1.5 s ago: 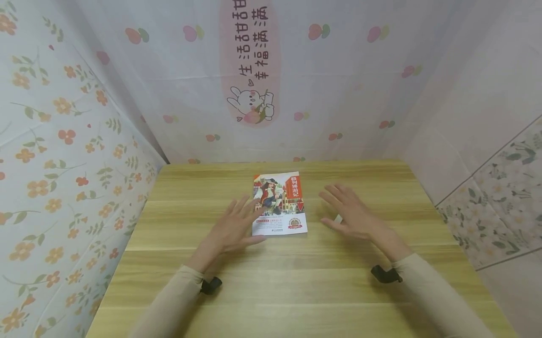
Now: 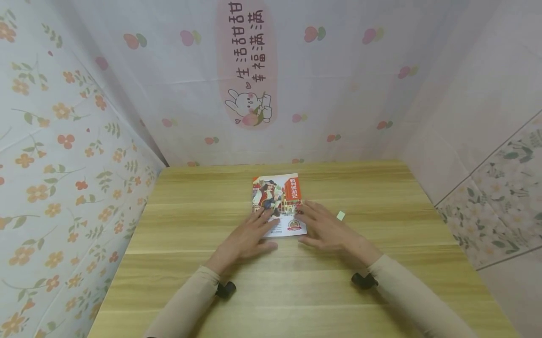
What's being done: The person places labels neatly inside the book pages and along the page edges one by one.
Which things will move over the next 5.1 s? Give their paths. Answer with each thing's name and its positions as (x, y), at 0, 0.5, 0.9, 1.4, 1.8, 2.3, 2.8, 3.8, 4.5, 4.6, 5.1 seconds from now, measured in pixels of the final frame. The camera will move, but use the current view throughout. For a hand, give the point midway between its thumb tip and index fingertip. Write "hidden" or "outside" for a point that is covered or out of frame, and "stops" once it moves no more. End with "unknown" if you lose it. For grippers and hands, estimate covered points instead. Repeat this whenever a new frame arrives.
right hand: (299, 228) (300, 232) (300, 231) (299, 230) (300, 230) (299, 230) (301, 230) (301, 226) (303, 219) (304, 218) (309, 217)

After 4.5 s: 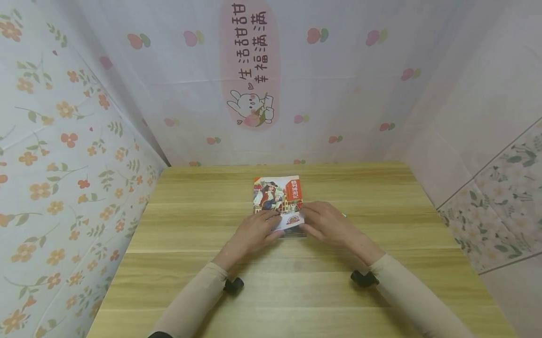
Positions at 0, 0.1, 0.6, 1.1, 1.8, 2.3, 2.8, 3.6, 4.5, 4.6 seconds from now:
illustrated paperback book: (279, 206) (279, 206) (279, 206) (279, 205) (279, 204) (278, 204) (276, 204) (272, 204) (264, 204) (263, 204)
left hand: (285, 226) (285, 226) (284, 224) (283, 221) (281, 217) (274, 211) (267, 209) (258, 214) (241, 221) (239, 223)

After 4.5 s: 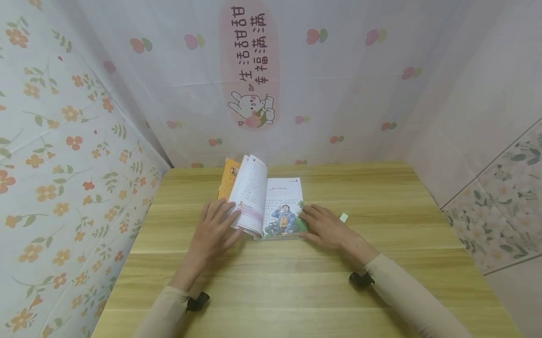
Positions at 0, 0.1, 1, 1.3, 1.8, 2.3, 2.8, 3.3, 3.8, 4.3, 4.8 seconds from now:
left hand: (242, 222) (240, 223) (239, 226) (244, 221) (254, 213) (261, 209) (260, 207) (265, 213) stops

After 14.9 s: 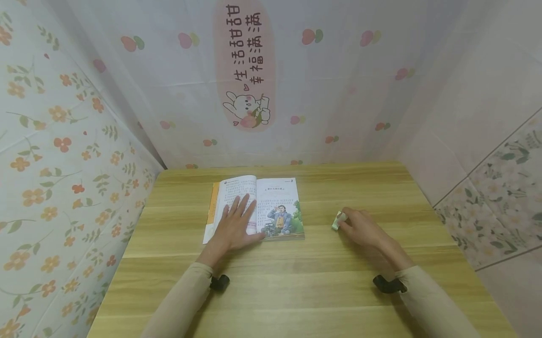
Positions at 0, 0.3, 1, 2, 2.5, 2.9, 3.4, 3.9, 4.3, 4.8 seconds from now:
pale green sticky label: (339, 220) (340, 219) (340, 219) (340, 219) (340, 220) (340, 219) (338, 213) (331, 207) (321, 205) (310, 203)
right hand: (343, 223) (343, 223) (343, 223) (343, 225) (343, 224) (341, 224) (340, 216) (332, 207) (322, 206) (312, 202)

